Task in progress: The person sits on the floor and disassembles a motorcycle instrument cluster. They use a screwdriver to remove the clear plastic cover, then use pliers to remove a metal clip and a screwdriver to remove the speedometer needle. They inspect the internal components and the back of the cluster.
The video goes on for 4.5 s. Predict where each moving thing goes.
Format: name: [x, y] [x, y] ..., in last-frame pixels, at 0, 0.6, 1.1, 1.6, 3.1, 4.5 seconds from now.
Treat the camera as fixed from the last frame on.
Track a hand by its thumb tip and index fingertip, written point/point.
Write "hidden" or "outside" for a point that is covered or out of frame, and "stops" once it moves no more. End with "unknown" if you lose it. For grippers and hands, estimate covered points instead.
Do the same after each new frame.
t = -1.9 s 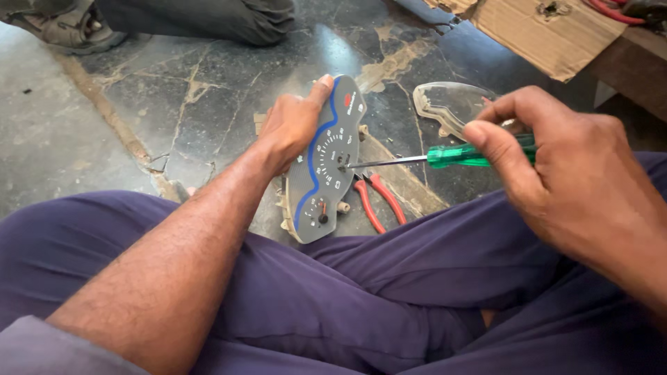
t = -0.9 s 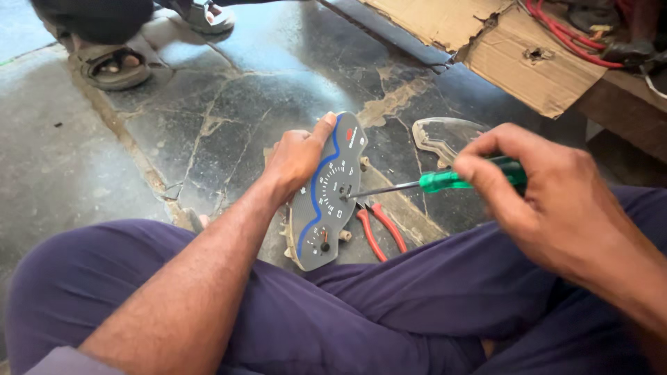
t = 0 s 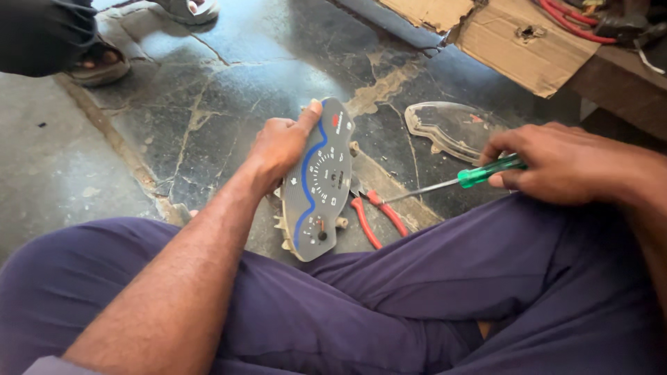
green-handled screwdriver: [466, 179] [410, 224] hidden hidden hidden hidden
left hand: [317, 105]/[309, 141] [313, 110]/[290, 138] stops
right hand: [492, 185]/[490, 163] [361, 185]/[368, 182] [340, 181]/[344, 179] stops

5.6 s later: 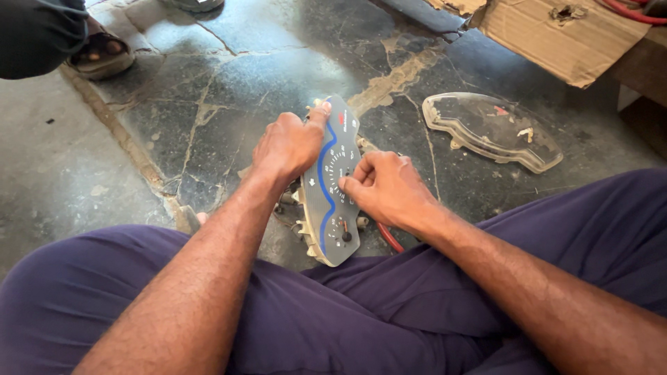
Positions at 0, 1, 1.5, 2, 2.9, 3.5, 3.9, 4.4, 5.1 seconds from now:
grey instrument cluster with blue stripe: [331, 181] [329, 181] [331, 180] [330, 180] [331, 181] [306, 169] [307, 170] [309, 178] [307, 188]
green-handled screwdriver: hidden hidden hidden hidden hidden [413, 209] [413, 209] [411, 210] [445, 197]
left hand: [324, 104]/[296, 132] [325, 102]/[296, 130] [325, 102]/[297, 130] [325, 104]/[297, 132] [326, 106]/[298, 132] [308, 97]/[290, 129] [308, 101]/[286, 123] [327, 121]/[307, 132] [337, 151]/[320, 138]
right hand: [348, 185]/[360, 185] [349, 184]/[357, 183] [349, 181]/[361, 187] [352, 181]/[356, 181] [354, 184]/[358, 182] [410, 176]/[405, 171] [402, 171]/[400, 164] [416, 227]/[415, 202] [449, 220]/[431, 174]

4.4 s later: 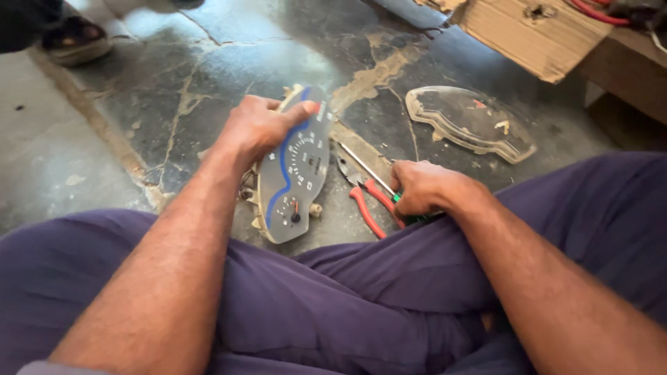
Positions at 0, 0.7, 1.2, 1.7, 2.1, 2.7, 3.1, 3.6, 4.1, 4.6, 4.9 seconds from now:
grey instrument cluster with blue stripe: [295, 165] [293, 174] [295, 174] [294, 174] [295, 174] [295, 179] [296, 178] [294, 178] [292, 178] [297, 176] [299, 181]
green-handled screwdriver: [395, 197] [428, 176] [411, 204] [411, 203] [410, 197] [416, 178] [405, 183] [404, 191] [412, 188] [410, 183] [416, 172]
left hand: [312, 107]/[293, 119] [323, 136]/[306, 125] [324, 135]/[306, 122] [323, 135]/[307, 123] [324, 129]/[311, 128] [324, 115]/[323, 135] [326, 114]/[324, 135] [324, 114]/[322, 135] [322, 116]/[317, 134] [321, 113]/[315, 132] [321, 112]/[311, 127]
right hand: [401, 213]/[399, 190] [432, 198]/[414, 155] [420, 213]/[409, 194] [415, 213]/[406, 194] [412, 209]/[396, 189] [400, 182]/[382, 177] [400, 193]/[379, 184] [430, 220]/[388, 190] [408, 185]/[389, 181] [430, 206]/[407, 178] [440, 176]/[423, 147]

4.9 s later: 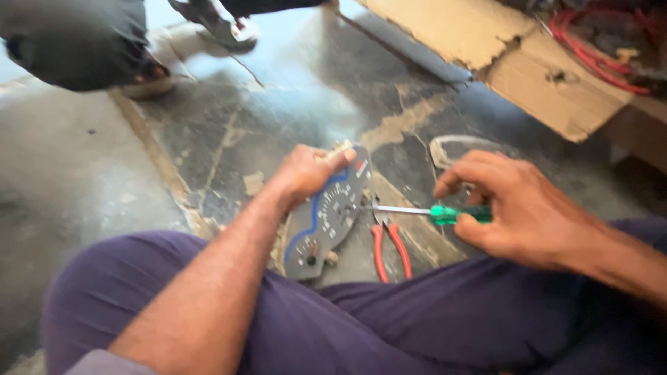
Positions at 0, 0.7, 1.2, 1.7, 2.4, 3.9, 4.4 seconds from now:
green-handled screwdriver: [439, 215] [436, 200] [436, 211] [432, 199] stops
right hand: [462, 220]/[446, 192] [478, 189]/[481, 199] [479, 207]/[478, 205] [463, 195]/[467, 181] [455, 192]/[470, 166] [471, 188]/[475, 182] [466, 194]/[465, 173]

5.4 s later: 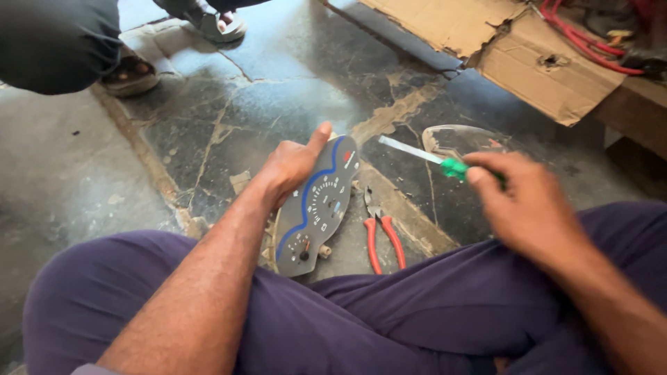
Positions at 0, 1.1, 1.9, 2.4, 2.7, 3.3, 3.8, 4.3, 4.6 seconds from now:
right hand: [474, 173]/[469, 159] [339, 203]/[345, 201] [341, 200]/[344, 198] [340, 205]/[348, 199] [347, 202]/[345, 199] [337, 197]/[343, 206] [344, 204]/[347, 200] [336, 194]/[344, 194] [339, 198]/[346, 199]

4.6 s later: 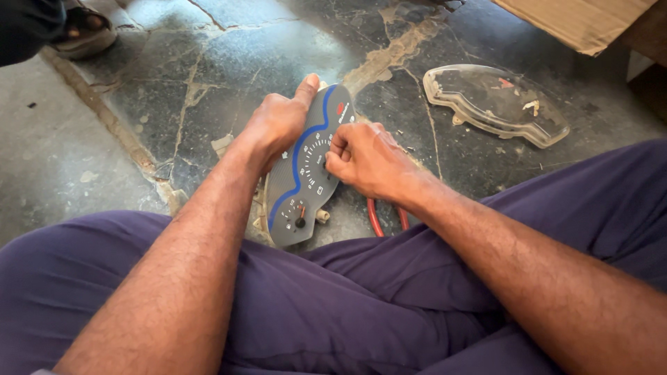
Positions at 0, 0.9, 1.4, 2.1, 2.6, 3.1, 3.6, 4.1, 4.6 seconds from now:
right hand: [332, 158]/[340, 159] [333, 162]/[335, 155] [330, 157]/[338, 156] [334, 162]/[342, 163] [332, 160]/[339, 162] [325, 159]/[338, 165] [332, 161]/[333, 158] [332, 161]/[331, 147] [404, 156]/[400, 145]

